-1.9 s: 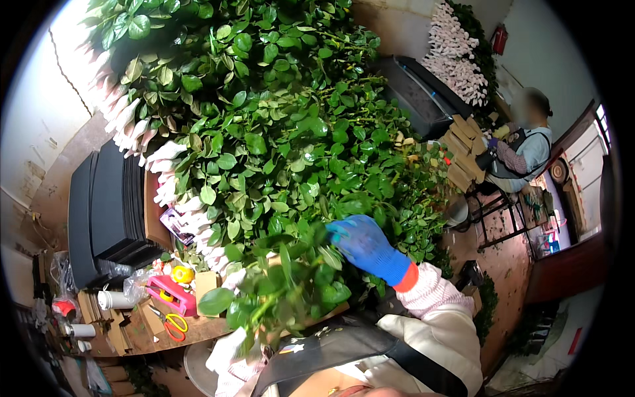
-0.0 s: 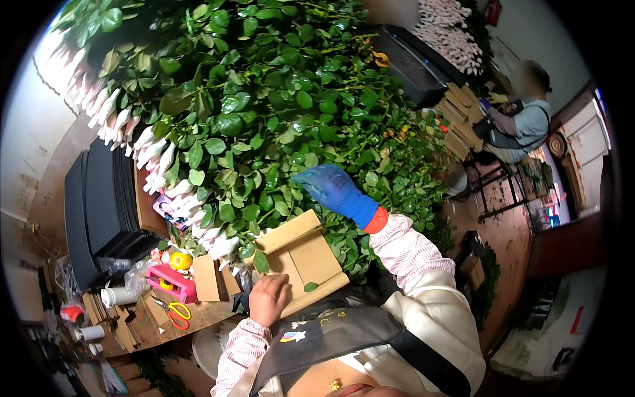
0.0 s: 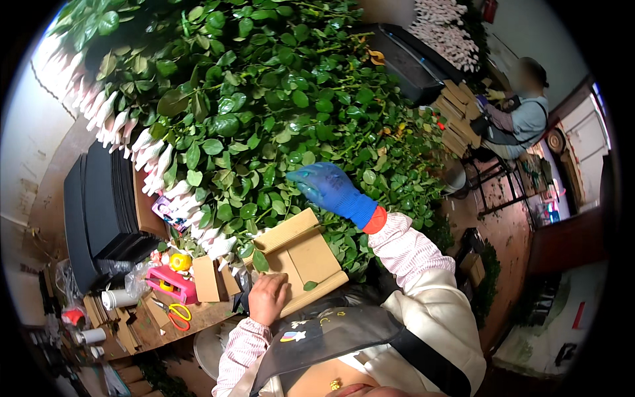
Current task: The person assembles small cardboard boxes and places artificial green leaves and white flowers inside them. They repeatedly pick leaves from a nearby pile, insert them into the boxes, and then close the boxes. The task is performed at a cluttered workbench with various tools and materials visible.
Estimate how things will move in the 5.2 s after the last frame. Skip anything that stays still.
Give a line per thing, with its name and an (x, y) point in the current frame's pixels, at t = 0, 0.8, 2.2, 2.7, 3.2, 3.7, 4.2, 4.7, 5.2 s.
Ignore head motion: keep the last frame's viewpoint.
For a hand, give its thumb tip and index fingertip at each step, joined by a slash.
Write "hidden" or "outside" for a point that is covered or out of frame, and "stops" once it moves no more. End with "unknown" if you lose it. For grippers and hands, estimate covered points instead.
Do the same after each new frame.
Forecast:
long rose with white netted bud: hidden hidden (218, 79) (245, 140) stops
left hand: (285, 286)/(283, 277) (290, 289)/(273, 267) (292, 290)/(279, 268) (293, 291)/(280, 270) (289, 289)/(278, 270) (296, 285)/(284, 265) (297, 281)/(285, 263) (294, 286)/(284, 270) (292, 287)/(285, 273)
right hand: (305, 192)/(290, 177) (379, 213)/(358, 207) (277, 89)/(263, 68) (330, 154)/(326, 145) (330, 160)/(326, 154) (343, 157)/(332, 142) (345, 155)/(333, 136) (348, 139)/(339, 125) (363, 167)/(358, 156)

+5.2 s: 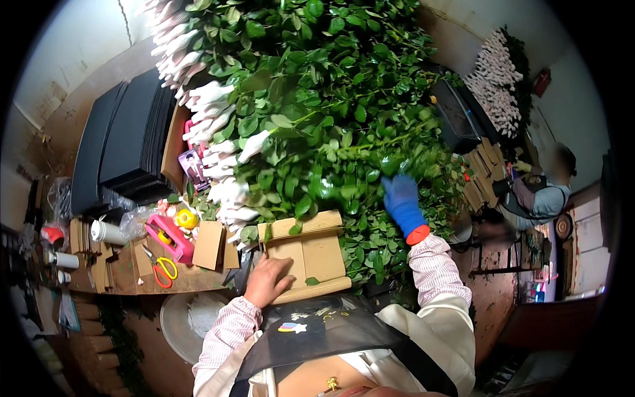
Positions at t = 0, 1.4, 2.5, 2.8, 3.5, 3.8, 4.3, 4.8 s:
pink rose with leafy stem: (317, 189) (334, 267) (330, 279) stops
pink rose with leafy stem: hidden hidden (339, 169) (341, 262) (331, 263) hidden hidden hidden
pink rose with leafy stem: hidden hidden hidden hidden (266, 187) (315, 260) (327, 254) (327, 254)
left hand: (292, 278)/(289, 262) (292, 289)/(274, 244) (292, 289)/(297, 275) (293, 289)/(285, 252) (289, 276)/(289, 268) (289, 279)/(285, 257) (290, 276)/(292, 256) (286, 266)/(286, 259)
right hand: (391, 188)/(390, 176) (403, 248)/(397, 238) (416, 182)/(407, 166) (392, 249)/(384, 241) (328, 184)/(316, 172) (371, 248)/(353, 239) (373, 225)/(369, 212) (381, 181)/(377, 167)

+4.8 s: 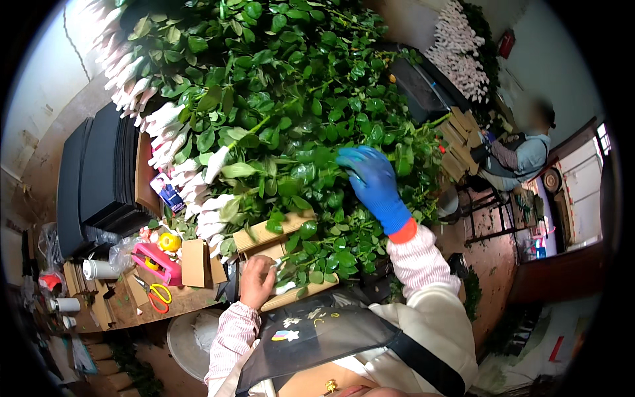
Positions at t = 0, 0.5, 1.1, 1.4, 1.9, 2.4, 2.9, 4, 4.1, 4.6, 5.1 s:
pink rose with leafy stem: (293, 179) (293, 195) (281, 179) (283, 176) (314, 251) (309, 254) hidden hidden hidden hidden hidden
pink rose with leafy stem: hidden hidden hidden hidden hidden (292, 205) (321, 237) (292, 244) (288, 243) stops
white foam net sleeves: hidden hidden hidden hidden hidden hidden hidden (270, 256) (270, 253) (251, 262) (256, 262)
left hand: (272, 269)/(271, 263) (276, 267)/(273, 261) (277, 265)/(275, 259) (275, 268)/(272, 260) (272, 270)/(265, 251) (268, 270)/(262, 254) (270, 270)/(264, 250) (277, 267)/(266, 246) (278, 264)/(263, 247) (245, 266)/(248, 266) (261, 256)/(262, 262)
right hand: (349, 169)/(342, 156) (345, 194)/(343, 186) (358, 169)/(343, 152) (389, 180)/(371, 164) (370, 226)/(361, 218) (349, 197)/(346, 185) (371, 215)/(361, 207) (291, 248)/(291, 237) (291, 244)/(294, 237) stops

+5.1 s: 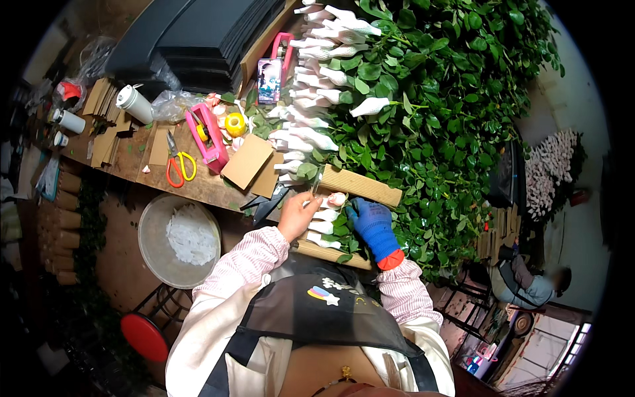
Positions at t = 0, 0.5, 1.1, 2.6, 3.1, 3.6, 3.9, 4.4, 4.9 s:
pink rose with leafy stem: (347, 248) (347, 248) (347, 248) (339, 241) (336, 243) stops
white foam net sleeves: (314, 202) (317, 212) (317, 226) (293, 244) (180, 239) (191, 240) hidden hidden hidden
left hand: (320, 200)/(314, 206) (320, 216)/(310, 212) (322, 228)/(314, 224) (313, 231)/(307, 234) (221, 234)/(216, 227) (307, 232)/(317, 196) (314, 233)/(314, 192) (318, 244)/(316, 199) (322, 235)/(320, 204)
right hand: (347, 210)/(355, 206) (343, 219)/(354, 203) (341, 232)/(351, 201) (336, 242)/(342, 232) (331, 247)/(341, 237) (336, 246)/(339, 238) (330, 243)/(330, 237) (331, 233)/(335, 225) (336, 224)/(344, 217)

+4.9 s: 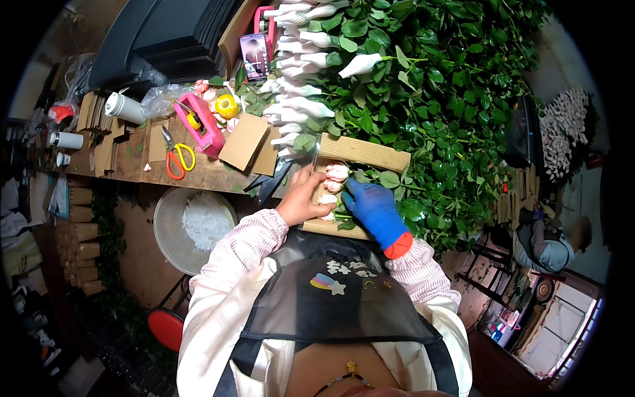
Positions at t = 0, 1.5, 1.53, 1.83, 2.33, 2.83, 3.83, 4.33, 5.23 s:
small cardboard divider: (243, 141) (243, 141) (243, 141) (243, 141) (243, 141) (270, 147) (341, 191) hidden hidden
left hand: (331, 209)/(326, 177) (333, 184)/(326, 172) (334, 184)/(326, 172) (334, 185)/(328, 172) (273, 165)/(256, 147) (277, 176)/(253, 140) (336, 216)/(345, 166) (341, 179)/(344, 164) (339, 203)/(346, 190)
right hand: (345, 196)/(353, 187) (342, 174)/(349, 168) (341, 174)/(347, 167) (342, 179)/(344, 167) (352, 189)/(353, 166) (334, 204)/(339, 181) (359, 244)/(365, 246) (349, 203)/(355, 179) (356, 184)/(352, 171)

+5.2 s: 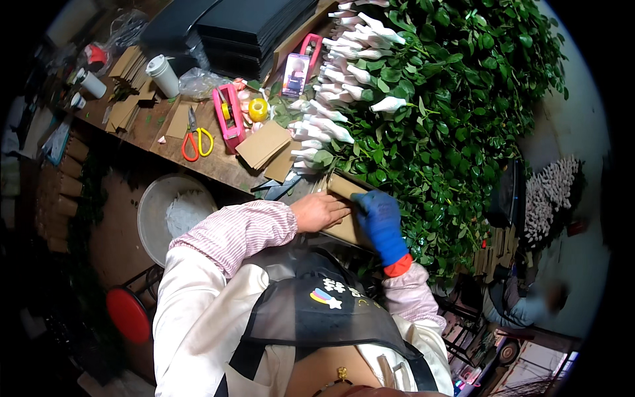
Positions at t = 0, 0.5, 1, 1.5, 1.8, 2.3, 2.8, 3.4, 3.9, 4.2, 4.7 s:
black metal stapler: (285, 187) (287, 184) (300, 190) (311, 203) (292, 211) (294, 217) (299, 200) (304, 181) (312, 231) (333, 263) (333, 286)
black plastic sheet piece: (266, 186) hidden hidden hidden hidden hidden hidden hidden (304, 215) (327, 235) (292, 284)
left hand: (338, 221)/(346, 211) (287, 200)/(278, 178) (293, 215)/(294, 188) (293, 218)/(294, 201) (273, 218)/(279, 203) (290, 209)/(288, 205) (310, 168)/(308, 164) (284, 182)/(291, 170) (311, 228)/(311, 217) (323, 284)/(328, 267) (319, 290)/(319, 292)
right hand: (356, 207)/(356, 195) (354, 224)/(348, 203) (354, 225)/(349, 204) (355, 224)/(349, 203) (358, 224)/(350, 203) (361, 221)/(353, 202) (360, 226)/(353, 206) (353, 228)/(353, 205) (327, 250)/(330, 215) (393, 232)/(378, 213) (346, 291)/(340, 286)

